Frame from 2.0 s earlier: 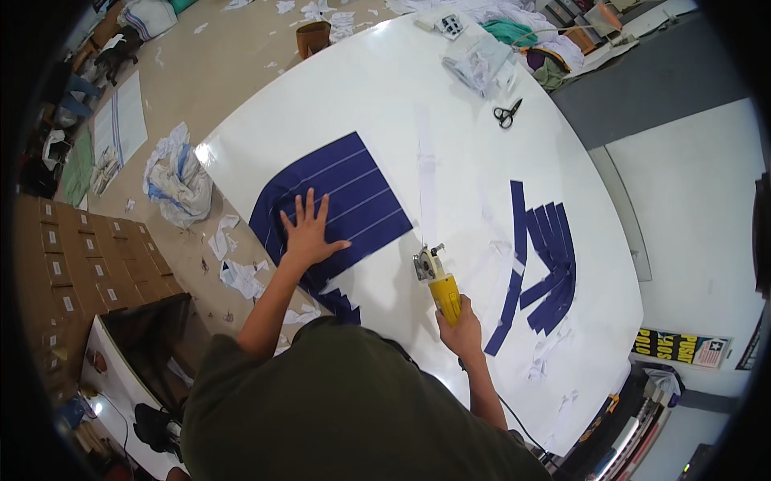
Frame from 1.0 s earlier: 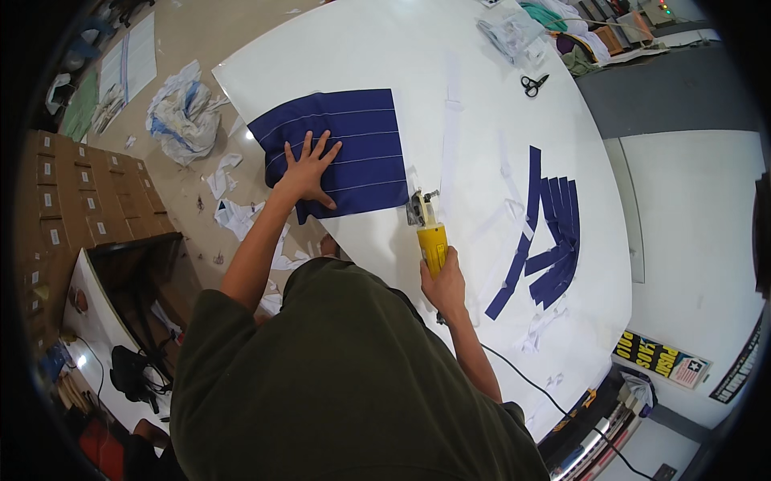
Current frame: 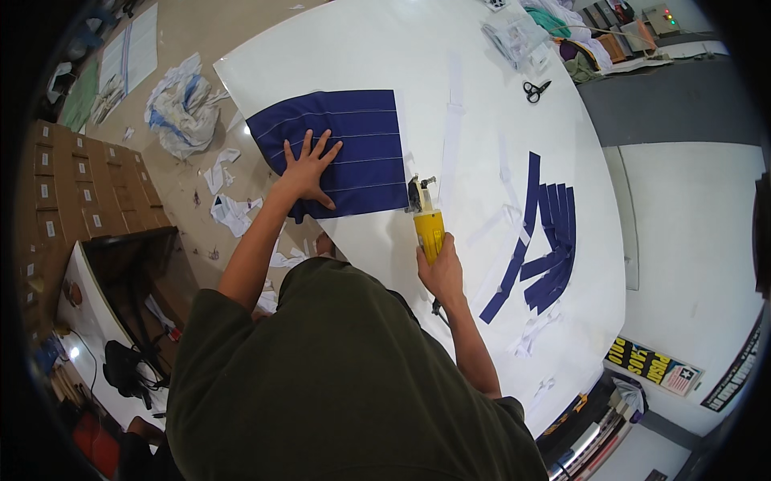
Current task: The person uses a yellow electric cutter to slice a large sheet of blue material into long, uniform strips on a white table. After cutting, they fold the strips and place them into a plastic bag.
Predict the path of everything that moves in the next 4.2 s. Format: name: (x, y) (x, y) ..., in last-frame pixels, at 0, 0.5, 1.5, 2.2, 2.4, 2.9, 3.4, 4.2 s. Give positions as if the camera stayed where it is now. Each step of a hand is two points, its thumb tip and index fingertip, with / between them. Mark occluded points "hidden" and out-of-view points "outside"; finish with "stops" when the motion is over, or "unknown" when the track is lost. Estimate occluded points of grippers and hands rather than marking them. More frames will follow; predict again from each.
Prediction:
yellow electric cutter: (428, 226) (425, 196) (417, 123) (449, 103) (501, 174) (496, 351) (489, 362) (494, 370)
blue fabric sheet with white lines: (335, 152) (335, 152) (335, 152) (336, 144) (339, 133) (394, 178) (411, 166) (438, 163)
right hand: (421, 250)/(443, 236) (419, 221)/(441, 208) (412, 149)/(432, 140) (441, 119)/(458, 122) (492, 189)/(501, 193) (487, 355)/(488, 359) (481, 367)/(478, 369) (486, 376)/(485, 376)

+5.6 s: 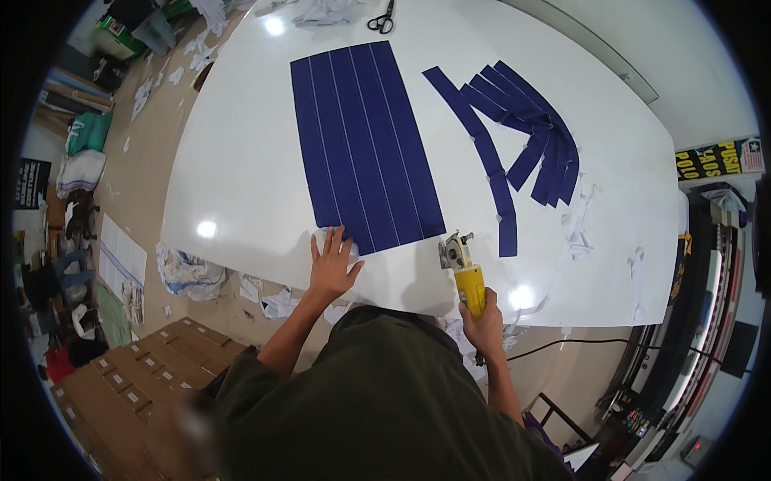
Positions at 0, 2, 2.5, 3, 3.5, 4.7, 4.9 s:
yellow electric cutter: (467, 281) (441, 252) (436, 226) (428, 190) (418, 152) (396, 82) (394, 74)
left hand: (359, 262)/(347, 241) (373, 261)/(362, 219) unknown
right hand: (464, 307)/(484, 290) (436, 278)/(459, 261) (431, 252)/(453, 236) (424, 216)/(445, 202) (416, 177)/(438, 165) (393, 101)/(416, 89) (392, 93)/(414, 80)

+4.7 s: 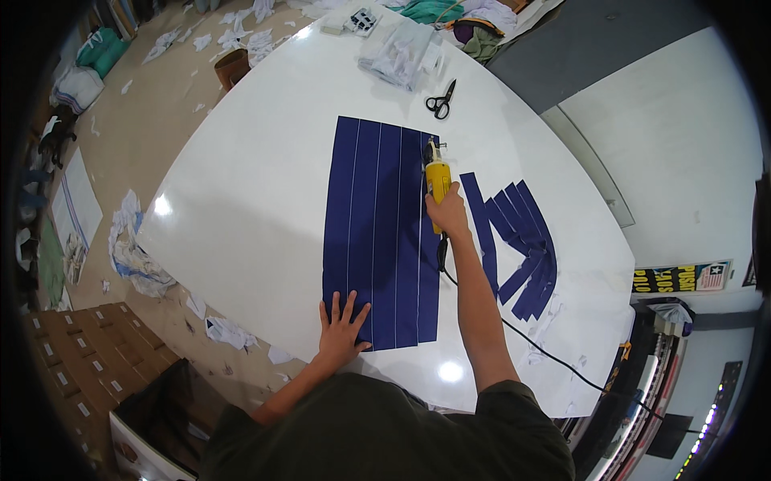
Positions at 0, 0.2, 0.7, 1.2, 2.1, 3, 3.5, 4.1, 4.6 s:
yellow electric cutter: (437, 177) (438, 167) (437, 152) (435, 143) (434, 363) (407, 379) (408, 377) (411, 352) (412, 324)
right hand: (429, 195)/(451, 190) (429, 186)/(452, 180) (428, 169)/(450, 164) (426, 161)/(448, 156) (427, 386)/(451, 369) (397, 398)/(420, 387) (397, 398)/(421, 386) (401, 373)/(424, 362) (403, 348)/(425, 337)

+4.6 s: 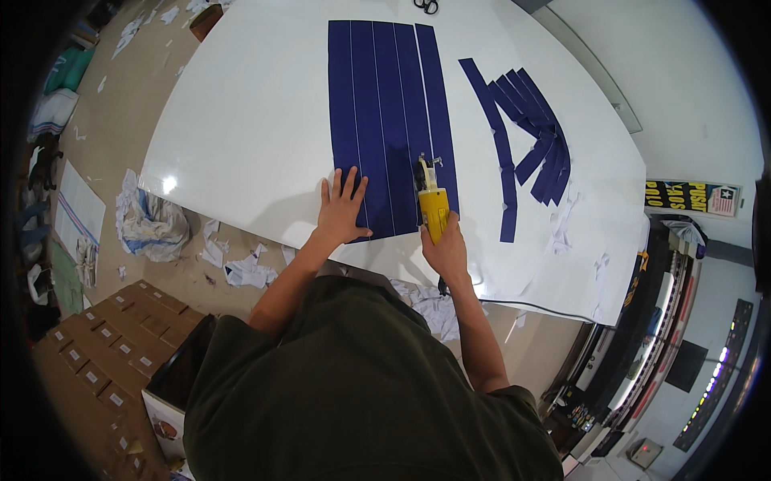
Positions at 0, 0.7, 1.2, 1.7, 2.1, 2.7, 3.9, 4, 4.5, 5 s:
yellow electric cutter: (432, 202) (428, 153) (424, 115) (420, 82) (417, 60) (414, 42) (453, 168) (448, 208) (419, 283) (414, 268)
right hand: (426, 229)/(448, 216) (422, 178)/(443, 168) (418, 138)/(440, 131) (413, 103)/(437, 96) (410, 80)/(434, 73) (406, 58)/(430, 52) (446, 192)/(472, 177) (441, 232)/(467, 217) (414, 309)/(438, 290) (405, 293)/(430, 278)

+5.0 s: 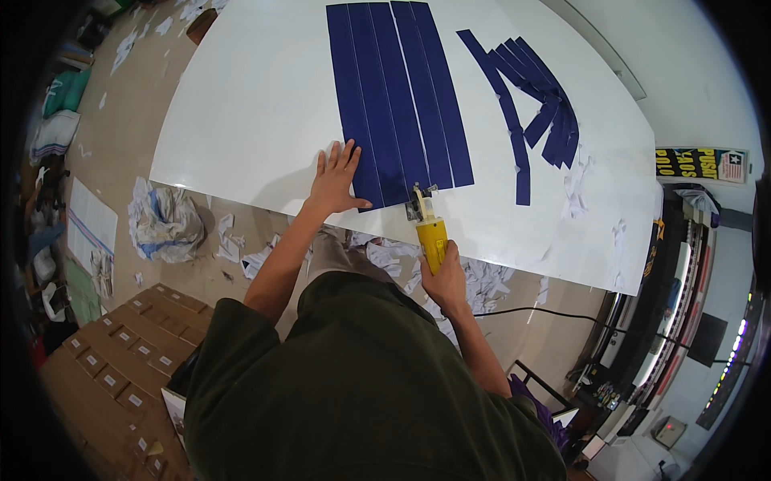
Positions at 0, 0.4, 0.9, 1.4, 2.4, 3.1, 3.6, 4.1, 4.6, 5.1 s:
yellow electric cutter: (431, 233) (428, 223) (423, 189) (418, 153) (404, 80) (398, 45) (393, 24) (389, 16) (390, 5) (428, 84)
right hand: (425, 259)/(449, 242) (422, 249)/(446, 231) (419, 216)/(442, 199) (413, 179)/(436, 164) (400, 102)/(424, 90) (392, 64)/(417, 55) (387, 41)/(411, 34) (384, 31)/(408, 24) (383, 16)/(410, 10) (423, 107)/(449, 93)

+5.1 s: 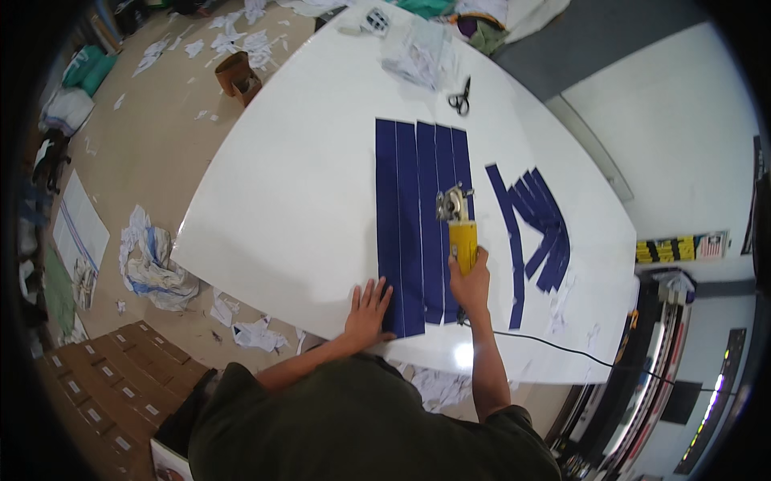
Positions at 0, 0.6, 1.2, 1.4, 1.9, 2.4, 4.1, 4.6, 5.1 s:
yellow electric cutter: (461, 237) (423, 373) (420, 364) (419, 365) (419, 361) (420, 348) (417, 261) (419, 221) (417, 191)
left hand: (393, 339)/(387, 289) (378, 326)/(377, 281) (379, 325)/(378, 279) (379, 325)/(378, 279) (379, 325)/(377, 279) (380, 326)/(378, 279) (383, 329)/(379, 283) stops
right hand: (454, 260)/(477, 248) (417, 394)/(440, 379) (412, 384)/(435, 370) (412, 385)/(434, 371) (411, 382)/(434, 368) (412, 369)/(434, 355) (411, 283)/(432, 274) (410, 243)/(433, 234) (409, 214)/(432, 207)

